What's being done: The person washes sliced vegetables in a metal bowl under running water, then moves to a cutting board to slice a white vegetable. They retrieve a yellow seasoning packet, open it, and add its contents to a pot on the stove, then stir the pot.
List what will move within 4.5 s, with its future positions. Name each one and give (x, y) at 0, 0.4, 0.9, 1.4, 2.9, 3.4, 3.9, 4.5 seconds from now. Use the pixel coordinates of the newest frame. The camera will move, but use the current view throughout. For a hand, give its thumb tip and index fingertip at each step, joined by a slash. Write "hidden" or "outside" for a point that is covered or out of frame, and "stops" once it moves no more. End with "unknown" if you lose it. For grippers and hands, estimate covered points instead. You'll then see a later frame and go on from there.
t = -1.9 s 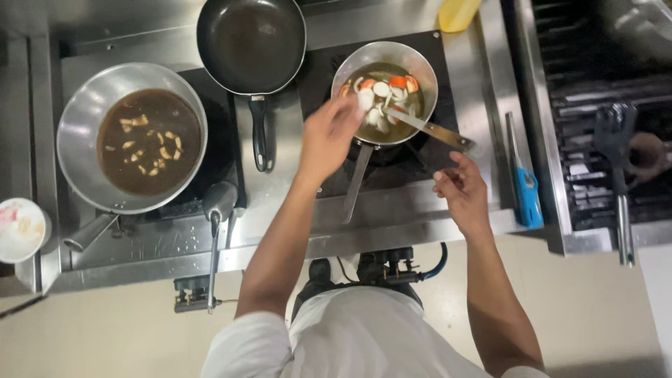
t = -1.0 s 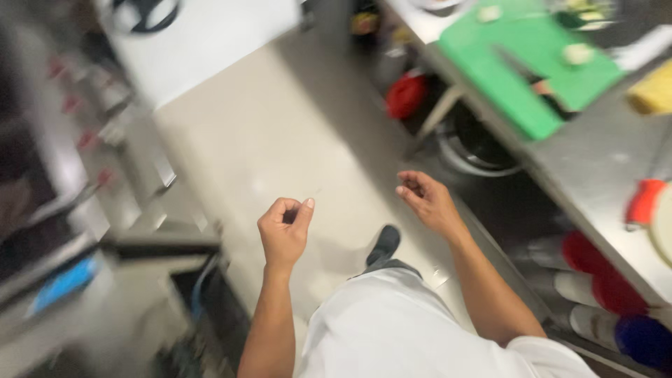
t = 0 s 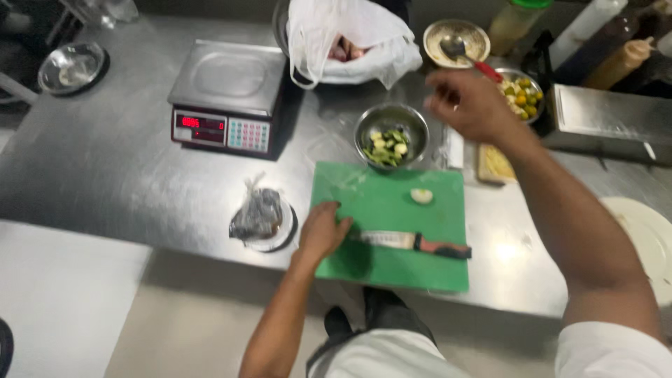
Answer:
left hand: (351, 221)/(338, 204) (349, 224)/(338, 194) (352, 236)/(336, 199) (350, 207)/(343, 180) (50, 333)/(39, 321) outside outside outside
right hand: (428, 103)/(430, 80) outside outside unknown

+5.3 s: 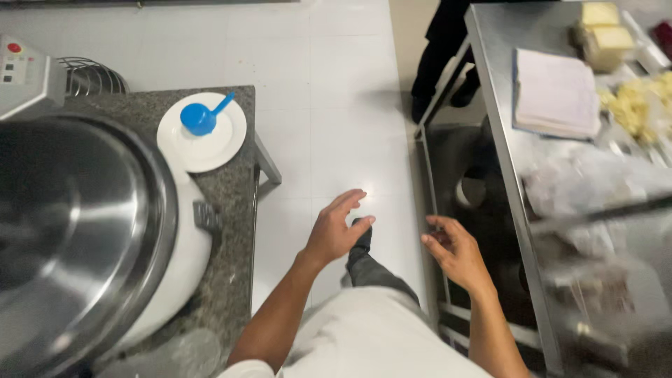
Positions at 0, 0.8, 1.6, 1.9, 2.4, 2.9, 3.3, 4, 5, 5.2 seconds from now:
left hand: (371, 221)/(364, 195) outside outside outside outside outside outside outside outside outside
right hand: (423, 237)/(428, 219) outside outside outside outside outside outside outside outside outside

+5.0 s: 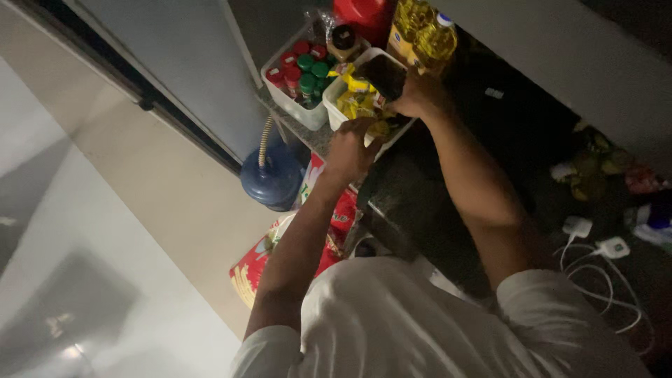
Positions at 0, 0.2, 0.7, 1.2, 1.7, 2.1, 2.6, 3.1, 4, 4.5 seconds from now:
strip of yellow seasoning packets: hidden hidden hidden hidden hidden hidden (372, 91) (410, 62) (421, 100) (413, 112)
flat black phone-like object: (381, 76) (397, 73) (457, 186) (426, 155) hidden hidden hidden hidden hidden hidden
left hand: (380, 141)/(375, 120) (381, 139)/(375, 119) (389, 135)/(386, 118) (388, 136)/(385, 118) (385, 141)/(379, 123) (375, 128)/(375, 110) (353, 118)/(347, 102) (384, 128)/(376, 101) (400, 106)/(408, 88) (399, 115)/(400, 98)
right hand: (381, 111)/(412, 49) (398, 102)/(422, 42) (442, 204)/(484, 177) (405, 163)/(436, 158) (412, 163)/(455, 143) (417, 135)/(434, 125) (376, 89)/(381, 71) (407, 34)/outside (409, 113)/(402, 85) (400, 109)/(402, 104)

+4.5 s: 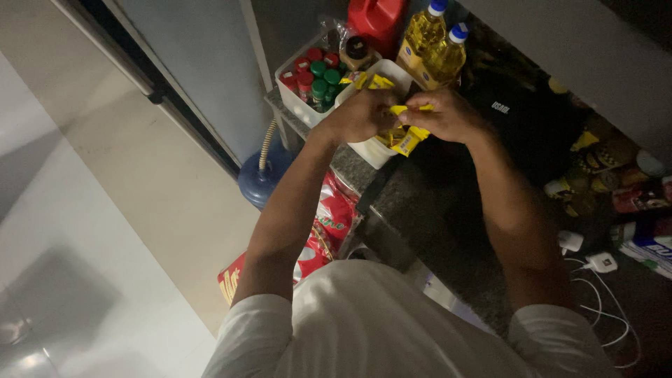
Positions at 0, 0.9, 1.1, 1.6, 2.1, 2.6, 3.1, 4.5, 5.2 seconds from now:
strip of yellow seasoning packets: (410, 122) (428, 129) (440, 153) (367, 190) outside outside outside hidden hidden
left hand: (396, 123)/(398, 108) (402, 103)/(399, 74) (427, 177)/(430, 141) (338, 229)/(338, 226) outside outside outside unknown
right hand: (398, 118)/(399, 114) (461, 120)/(452, 119) (493, 147)/(485, 142) (439, 193)/(424, 190) outside outside outside unknown

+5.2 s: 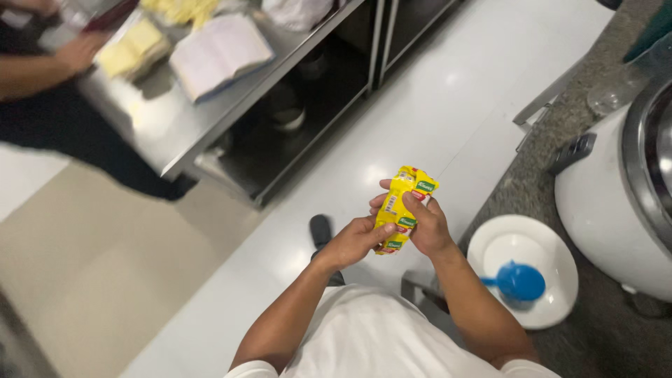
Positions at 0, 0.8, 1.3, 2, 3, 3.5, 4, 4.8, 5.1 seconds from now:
strip of yellow seasoning packets: (404, 208) outside outside outside outside outside outside outside outside
left hand: (392, 225)/(402, 230) outside outside outside outside outside outside outside outside
right hand: (410, 194)/(388, 183) outside outside outside outside outside outside outside outside

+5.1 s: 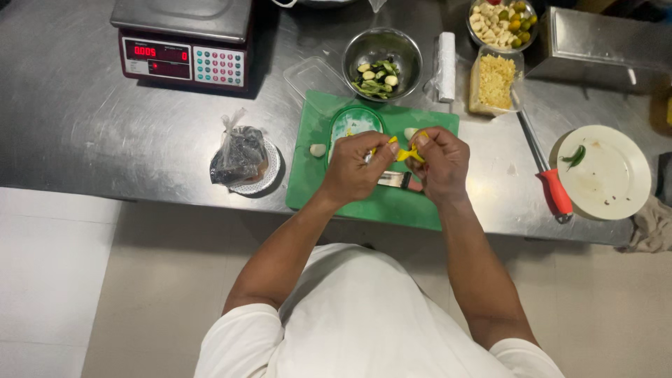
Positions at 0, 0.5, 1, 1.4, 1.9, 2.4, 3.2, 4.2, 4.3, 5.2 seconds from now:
strip of yellow seasoning packets: (382, 148) (327, 162) (335, 159) (373, 170) (376, 159) (379, 151) (378, 134) (365, 164) (365, 164) hidden
single yellow seasoning packet: (410, 154) hidden hidden hidden hidden (413, 174) hidden hidden hidden hidden
green oval lid: (356, 134) (356, 134) (364, 142) (372, 136) (375, 135) (380, 131) (394, 114) (493, 163) (447, 152) (369, 157)
clear oval plastic tub: (358, 160) (358, 160) (365, 149) (372, 147) (375, 148) (379, 147) (384, 170) (365, 163) stops
left hand: (390, 146)/(390, 153) (343, 174)/(325, 153) (354, 164)/(342, 155) (371, 178)/(364, 157) (367, 169)/(365, 155) (374, 165)/(368, 153) (373, 144)/(363, 135) (372, 142)/(362, 136) (358, 137)/(361, 145) (348, 162)/(338, 154)
right hand: (425, 139)/(419, 146) (374, 185)/(393, 167) (377, 167)/(398, 156) (391, 148)/(408, 134) (404, 148)/(409, 134) (382, 160)/(410, 135) (384, 202)/(403, 184) (480, 183)/(483, 180) (447, 180)/(451, 172) (406, 170)/(405, 155)

